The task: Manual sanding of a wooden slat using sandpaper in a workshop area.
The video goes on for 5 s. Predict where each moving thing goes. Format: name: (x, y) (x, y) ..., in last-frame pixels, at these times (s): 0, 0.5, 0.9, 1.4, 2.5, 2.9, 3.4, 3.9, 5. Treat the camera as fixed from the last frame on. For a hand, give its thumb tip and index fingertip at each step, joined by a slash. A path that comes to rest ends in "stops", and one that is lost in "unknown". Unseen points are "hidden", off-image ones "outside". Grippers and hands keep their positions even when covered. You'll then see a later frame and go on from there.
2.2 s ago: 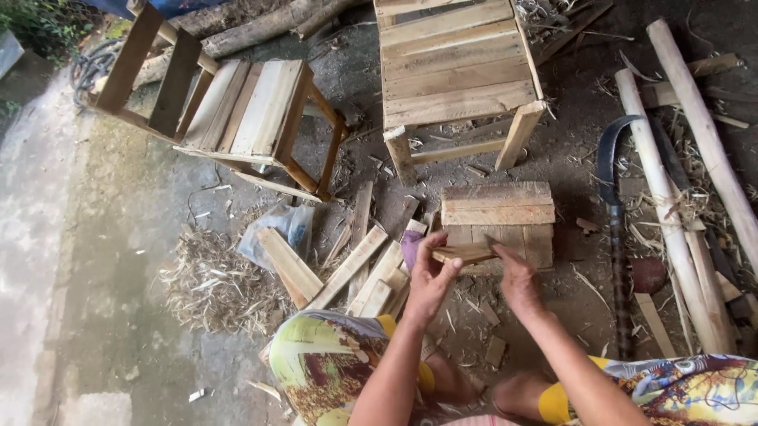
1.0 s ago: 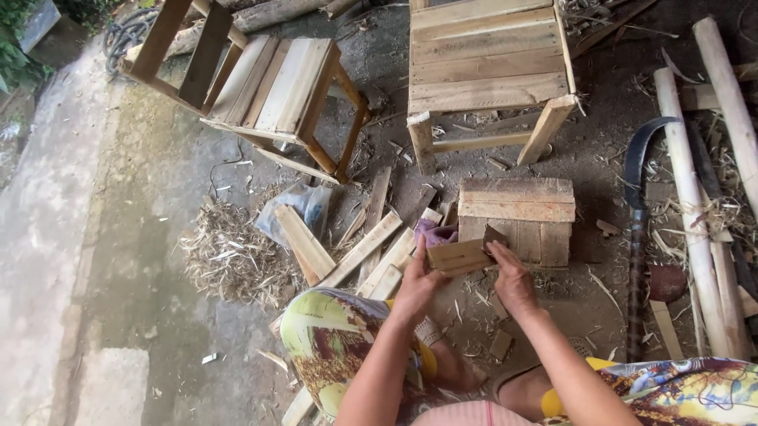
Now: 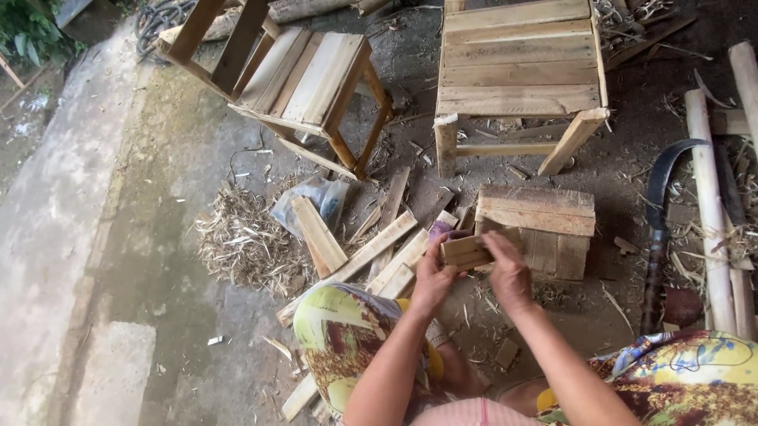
short wide wooden slat: (465, 252) (479, 249) (488, 252) (475, 248) (474, 257) (476, 245) (504, 244) (491, 239) (495, 240)
reddish-brown sandpaper piece: (489, 230) (493, 234) (532, 227) (499, 231) (465, 248) (543, 233) (506, 250) (505, 257) (533, 229)
left hand: (457, 263)/(443, 231) (459, 265)/(463, 255) (460, 270)/(468, 257) (461, 274)/(457, 255) (462, 274)/(458, 261) (457, 280)/(453, 255) (488, 298)/(481, 259) (480, 250)/(484, 231) (461, 248)/(464, 231)
right hand: (501, 260)/(484, 238) (504, 260)/(486, 240) (528, 251)/(518, 229) (500, 257)/(491, 230) (484, 273)/(461, 257) (552, 249)/(548, 236) (528, 252)/(523, 236) (531, 262)/(515, 255) (533, 252)/(524, 232)

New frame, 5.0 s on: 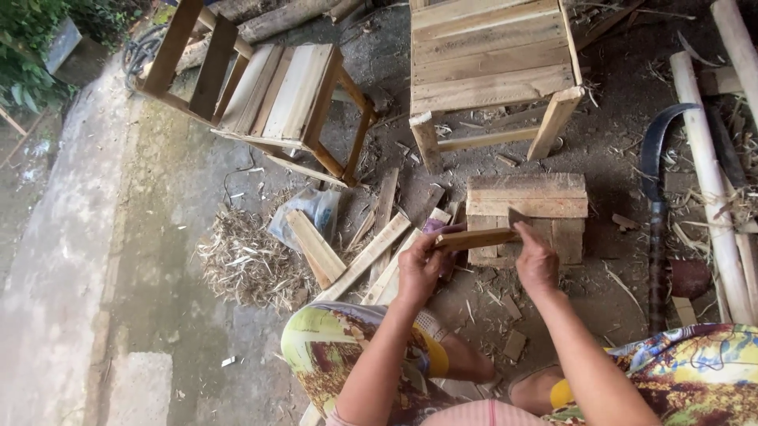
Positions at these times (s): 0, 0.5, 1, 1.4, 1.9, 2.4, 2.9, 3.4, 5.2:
short wide wooden slat: (476, 238) (475, 235) (482, 232) (476, 235) (468, 246) (459, 221) (441, 224) (370, 232) (321, 239)
reddish-brown sandpaper piece: (519, 220) (474, 218) (461, 217) (476, 221) (499, 233) (541, 229) (506, 213) (437, 182) (525, 200)
left hand: (444, 250)/(445, 232) (452, 247)/(454, 236) (454, 248)/(456, 235) (457, 253)/(458, 240) (464, 262)/(459, 254) (416, 256)/(410, 248) (401, 269)/(390, 257) (295, 308)/(292, 293) unknown
right hand: (521, 243)/(510, 224) (489, 249)/(475, 230) (485, 250)/(469, 230) (501, 256)/(484, 235) (511, 263)/(497, 243) (549, 248)/(547, 228) (524, 241)/(512, 226) (449, 209)/(434, 202) (527, 184)/(513, 182)

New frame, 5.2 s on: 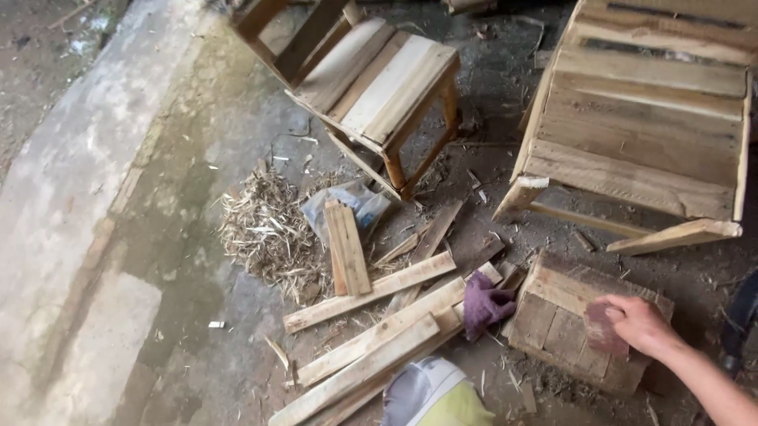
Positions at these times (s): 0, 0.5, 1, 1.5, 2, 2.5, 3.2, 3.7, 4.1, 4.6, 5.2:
reddish-brown sandpaper piece: (605, 328) (585, 307) (602, 316) (603, 347) (603, 363) (616, 372) (558, 379) (596, 363) (658, 384) (604, 364) (594, 373)
long narrow wooden slat: (355, 373) (355, 373) (355, 373) (346, 377) (349, 377) (333, 355) (488, 339) (597, 415) (609, 393) (560, 392) (559, 412)
right hand: (616, 313)/(597, 299) (579, 292)/(561, 286) (607, 308)/(587, 293) (625, 353)/(627, 324) (622, 377)/(633, 365) (642, 390)/(647, 392) (534, 398)/(550, 374) (583, 380)/(598, 362) (660, 410)/(660, 382) (597, 396)/(595, 372) (609, 414)/(592, 385)

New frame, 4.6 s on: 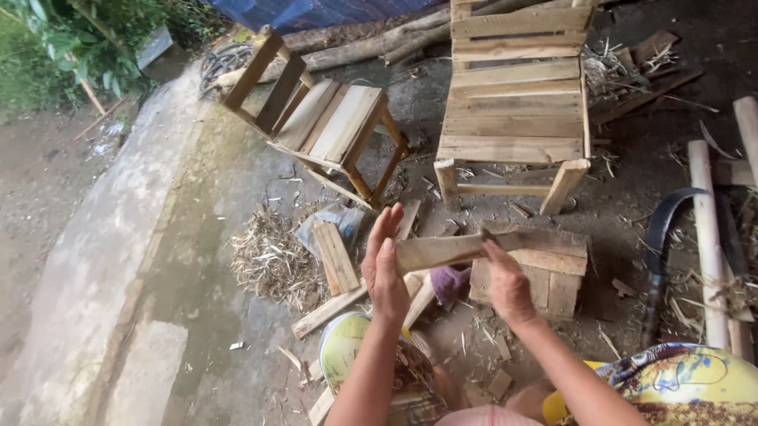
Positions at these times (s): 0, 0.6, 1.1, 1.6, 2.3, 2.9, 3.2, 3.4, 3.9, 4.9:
reddish-brown sandpaper piece: (486, 238) (470, 236) (441, 252) (455, 275) (513, 232) (515, 233) (454, 249) (457, 243) (473, 232) (463, 243)
long narrow wooden slat: (448, 251) (445, 260) (457, 261) (463, 266) (483, 270) (472, 275) (442, 264) (440, 268) (440, 264) (436, 257)
left hand: (391, 238)/(387, 204) (409, 267)/(396, 219) (420, 280)/(417, 231) (425, 299)/(431, 251) (446, 354)/(472, 302) (429, 327)/(438, 285) (388, 285)/(394, 253) (379, 284)/(387, 252) (380, 284)/(392, 260) (387, 271)/(389, 241)
right hand: (487, 261)/(481, 244) (487, 263)/(467, 241) (469, 278)/(451, 264) (474, 278)/(453, 263) (523, 246)/(506, 238) (522, 249)/(513, 232) (478, 293)/(454, 270) (472, 263)/(456, 253) (495, 247)/(475, 233) (475, 275)/(463, 250)

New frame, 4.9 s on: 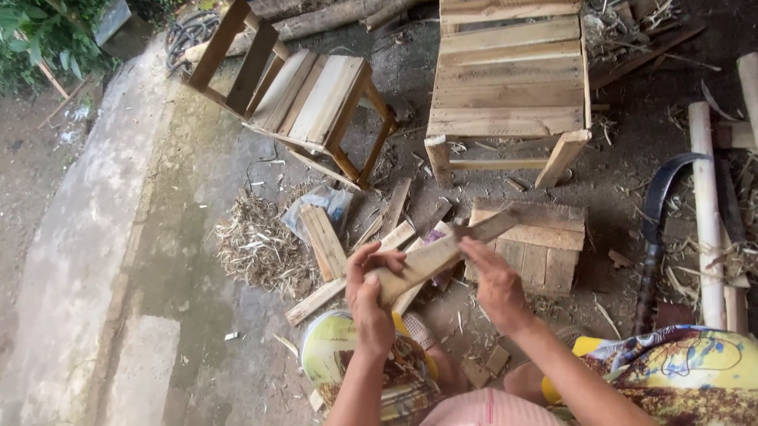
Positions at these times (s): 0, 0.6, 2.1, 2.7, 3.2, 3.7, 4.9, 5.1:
reddish-brown sandpaper piece: (464, 234) (499, 226) (425, 234) (447, 215) (518, 213) (502, 207) (409, 232) (487, 217)
long narrow wooden slat: (436, 256) (450, 256) (456, 244) (445, 237) (443, 244) (435, 248) (445, 252) (439, 253)
left hand: (383, 280)/(384, 245) (397, 268)/(399, 233) (383, 236)/(393, 243) (379, 223)/(384, 235) (380, 235)/(397, 229) (350, 251)/(376, 259) (339, 254)/(367, 254) (331, 262)/(354, 256)
right hand: (478, 268)/(465, 242) (513, 252)/(493, 226) (447, 281)/(430, 257) (455, 256)/(442, 234) (519, 239)/(507, 213) (516, 231)/(499, 208) (425, 264)/(409, 251) (492, 245)/(484, 227)

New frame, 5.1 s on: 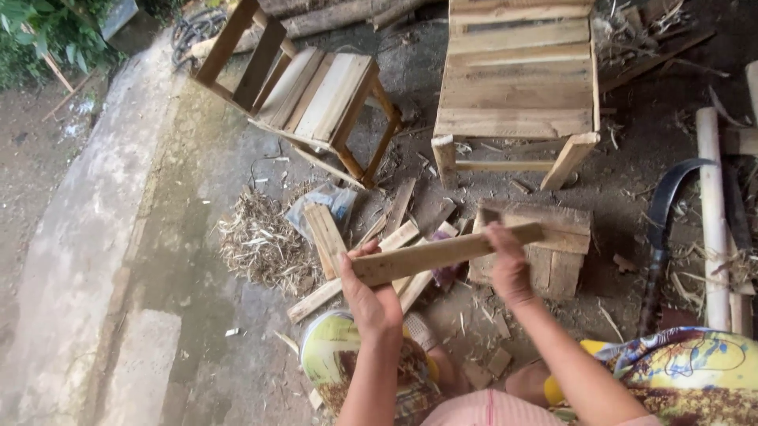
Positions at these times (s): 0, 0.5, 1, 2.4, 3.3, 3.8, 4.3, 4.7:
reddish-brown sandpaper piece: (490, 220) (419, 249) (515, 212) (367, 250) (500, 215) (499, 211) (474, 226) (508, 204)
left hand: (337, 261)/(360, 255) (368, 254)/(379, 256) (362, 264)/(378, 268) (345, 262)/(358, 225) (349, 263)/(361, 266) (388, 293)/(385, 277) (406, 321)/(427, 267) (397, 331)/(421, 294)
right hand: (495, 248)/(487, 230) (442, 292)/(428, 267) (519, 234)/(508, 214) (394, 280)/(373, 268) (511, 245)/(494, 225) (505, 230)/(491, 216) (500, 250)/(476, 237) (527, 216)/(507, 207)

